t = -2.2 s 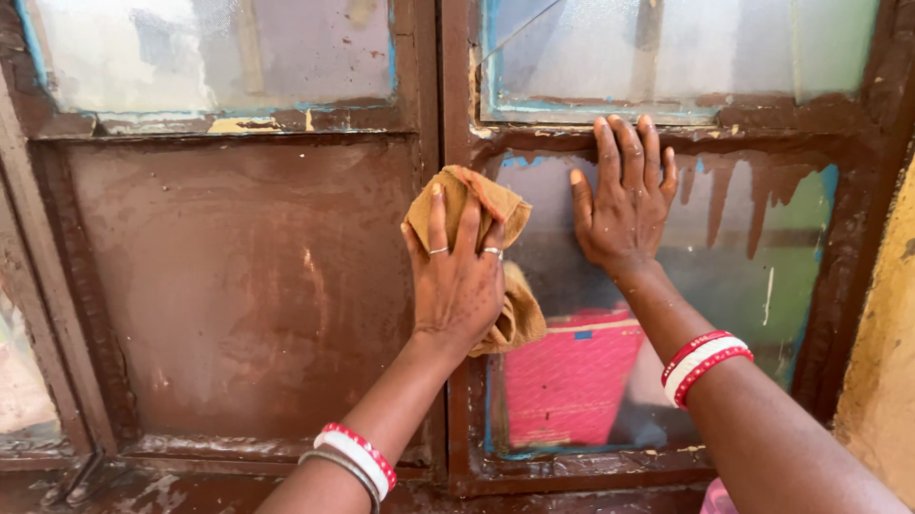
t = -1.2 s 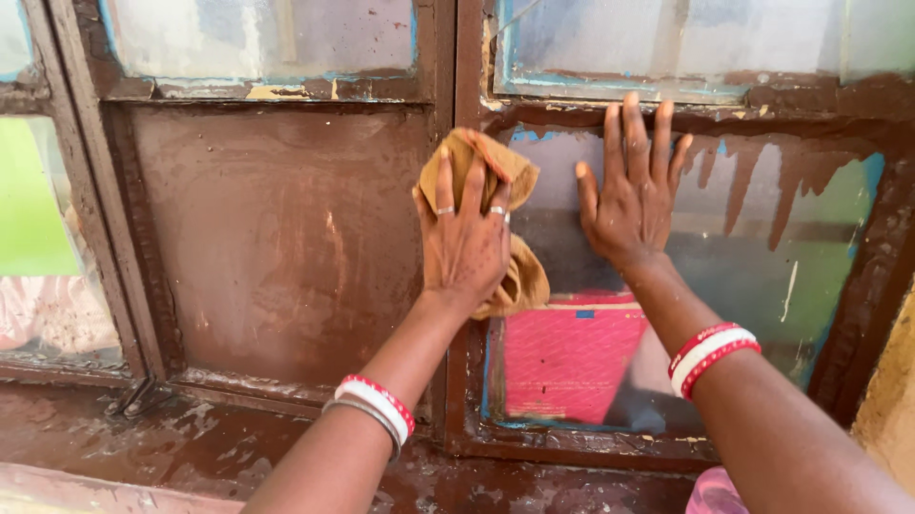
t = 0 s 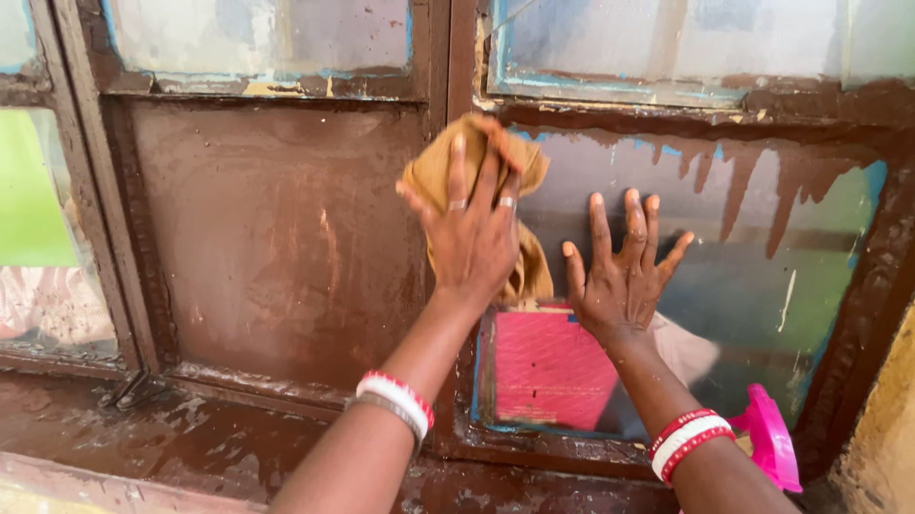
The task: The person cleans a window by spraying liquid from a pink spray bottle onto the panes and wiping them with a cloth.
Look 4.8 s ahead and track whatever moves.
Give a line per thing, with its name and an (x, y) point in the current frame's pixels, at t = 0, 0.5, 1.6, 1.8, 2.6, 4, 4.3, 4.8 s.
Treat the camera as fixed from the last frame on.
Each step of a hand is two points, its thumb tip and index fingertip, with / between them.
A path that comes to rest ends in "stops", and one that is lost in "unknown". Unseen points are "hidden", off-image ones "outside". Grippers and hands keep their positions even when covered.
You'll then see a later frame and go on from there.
tan cleaning cloth: (480, 197) (475, 273) (477, 211) (471, 261) (479, 226) (503, 280) (473, 215) (474, 317)
left hand: (506, 205)/(514, 168) (501, 285)/(503, 254) (501, 226)/(505, 192) (491, 273)/(497, 240) (507, 234)/(512, 200) (538, 291)/(543, 259) (502, 229)/(502, 205) (497, 325)/(499, 297)
right hand: (569, 245)/(596, 198) (570, 249)/(596, 203) (572, 249)/(596, 205) (574, 252)/(595, 208) (576, 251)/(594, 207) (586, 252)/(610, 209) stops

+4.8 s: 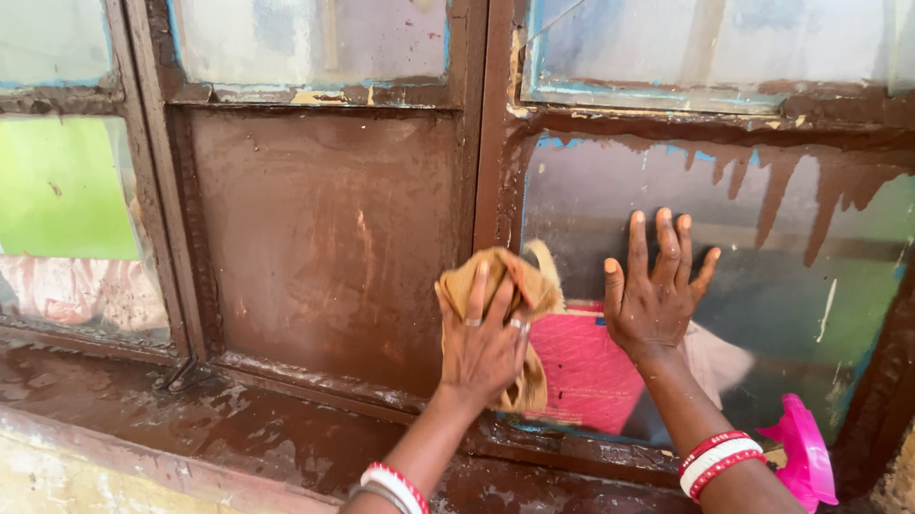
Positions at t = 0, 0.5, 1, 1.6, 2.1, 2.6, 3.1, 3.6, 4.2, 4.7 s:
tan cleaning cloth: (502, 317) (508, 180) (506, 239) (501, 308) (509, 231) (497, 321) (505, 231) (492, 368) (509, 219) (504, 336)
left hand: (525, 326)/(527, 299) (536, 186)/(540, 150) (527, 251)/(530, 217) (530, 317)/(532, 292) (535, 242)/(533, 209) (521, 331)/(522, 309) (533, 239)/(533, 209) (513, 375)/(514, 353) (541, 229)/(539, 197) (538, 343)/(535, 315)

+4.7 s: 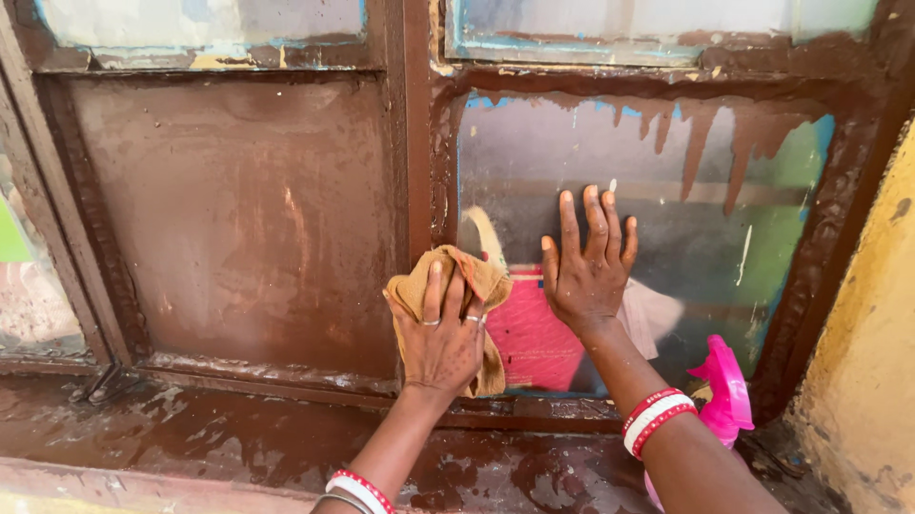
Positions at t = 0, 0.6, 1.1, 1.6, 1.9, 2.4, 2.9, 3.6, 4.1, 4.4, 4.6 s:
tan cleaning cloth: (449, 310) (444, 243) (442, 249) (439, 219) (442, 266) (438, 210) (442, 210) (474, 277) (494, 273) (500, 337) (514, 272)
left hand: (483, 314)/(479, 286) (478, 249)/(473, 229) (472, 261)/(474, 228) (456, 223)/(458, 199) (453, 268)/(457, 247) (455, 214)/(459, 190) (456, 213)/(460, 185) (509, 291)/(518, 259) (534, 280)/(538, 252) (542, 344)/(542, 316) (550, 282)/(557, 257)
right hand: (549, 240)/(568, 196) (548, 242)/(567, 199) (545, 240)/(564, 198) (544, 242)/(562, 200) (544, 242)/(562, 201) (545, 242)/(562, 200) (547, 241)/(563, 201) (551, 244)/(565, 202) (564, 244)/(583, 206) (572, 257)/(581, 217) (587, 241)/(595, 206)

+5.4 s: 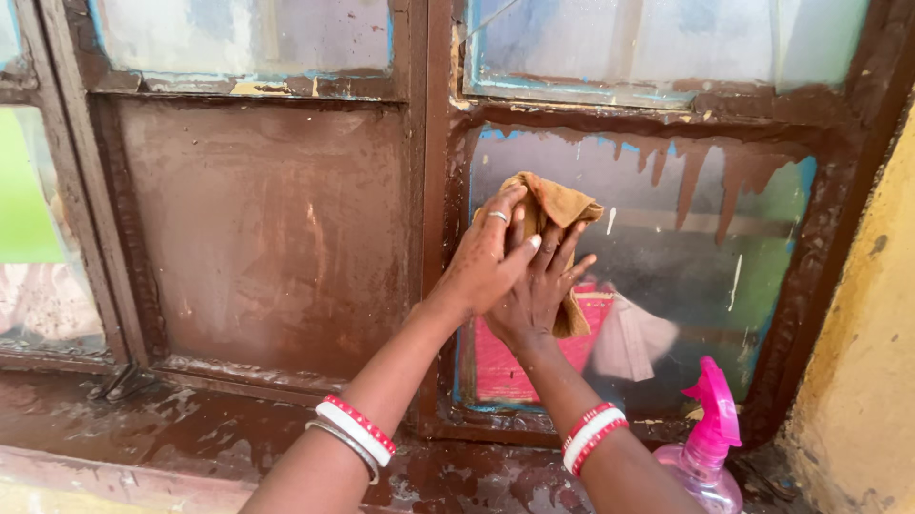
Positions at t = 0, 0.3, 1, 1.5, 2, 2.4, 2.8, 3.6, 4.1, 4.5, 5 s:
tan cleaning cloth: (549, 240) (562, 244) (595, 244) (563, 236) (608, 251) (528, 242) (645, 246) (520, 217) (648, 240) (618, 272) (537, 282)
left hand: (533, 244)/(526, 190) (506, 250)/(510, 198) (463, 231)/(441, 183) (460, 232)/(441, 187) (461, 229)/(442, 184) (460, 233)/(439, 186) (461, 232)/(441, 187) stops
right hand: (482, 265)/(525, 211) (515, 256)/(542, 210) (554, 223)/(610, 195) (526, 232)/(562, 192) (571, 234)/(628, 196) (488, 229)/(532, 183) (628, 210)/(688, 186) (478, 214)/(509, 164) (619, 203)/(679, 179) (596, 239)/(659, 225) (498, 273)/(537, 232)

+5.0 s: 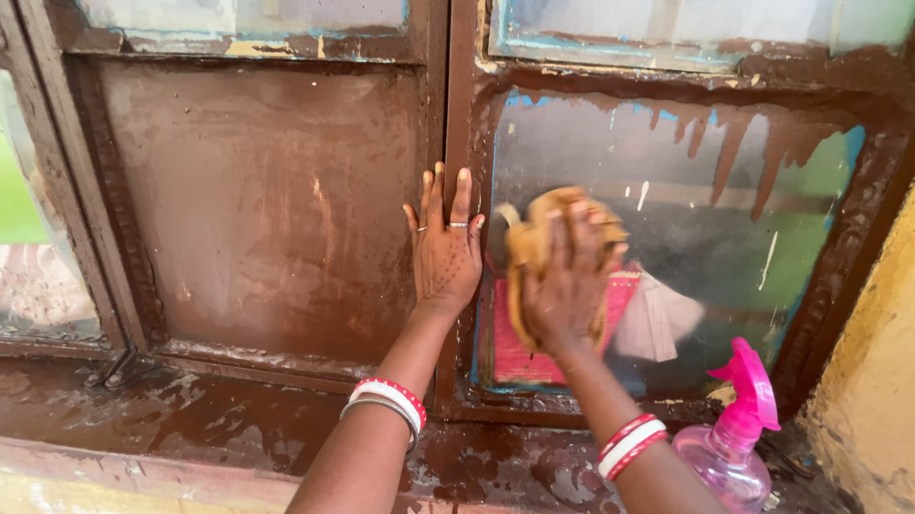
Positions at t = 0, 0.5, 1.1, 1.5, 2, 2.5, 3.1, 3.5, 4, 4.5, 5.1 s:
tan cleaning cloth: (562, 264) (680, 252) (536, 288) (666, 267) (534, 246) (671, 216) (622, 199) (547, 216) (718, 214) (546, 188) (629, 212)
left hand: (481, 216)/(464, 169) (480, 218)/(465, 171) (472, 218)/(463, 173) (473, 218)/(464, 173) (470, 223)/(463, 176) (473, 222)/(465, 177) (471, 221)/(463, 176) (471, 226)/(463, 180) (468, 224)/(462, 180) (476, 231)/(449, 178) (474, 229)/(441, 182)
right hand: (520, 255)/(562, 211) (668, 206)/(736, 203) (500, 287)/(523, 241) (640, 240)/(697, 212) (486, 228)/(533, 188) (641, 183)/(704, 155) (587, 173)/(656, 147) (507, 219)/(523, 162) (712, 162)/(792, 154) (506, 175)/(543, 118) (589, 201)/(633, 155)

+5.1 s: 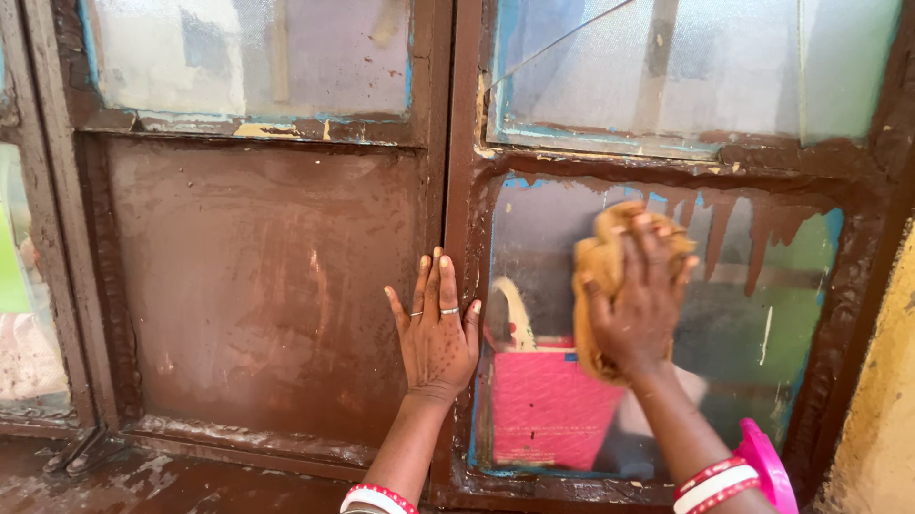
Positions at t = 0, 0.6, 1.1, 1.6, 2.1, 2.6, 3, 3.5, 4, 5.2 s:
tan cleaning cloth: (629, 286) (695, 321) (543, 338) (592, 315) (711, 294) (770, 347) (792, 309) (794, 340) (801, 329) (556, 314)
pink spray bottle: (763, 474) (763, 474) (763, 474) (763, 474) (763, 474) (763, 474) (763, 474) outside outside (521, 507)
left hand: (475, 301)/(442, 256) (474, 301)/(442, 257) (474, 304)/(444, 257) (541, 352)/(510, 289) (664, 371)/(623, 301) (789, 426)/(720, 360) outside/(713, 401) outside/(708, 437) (745, 510)/(687, 391) (517, 460)/(504, 370)
right hand: (589, 274)/(630, 230) (681, 283)/(744, 265) (506, 331)/(551, 289) (546, 339)/(545, 282) (666, 316)/(657, 259) (730, 362)/(747, 313) (755, 303)/(787, 250) (757, 337)/(790, 291) (763, 326)/(795, 274) (516, 315)/(530, 261)

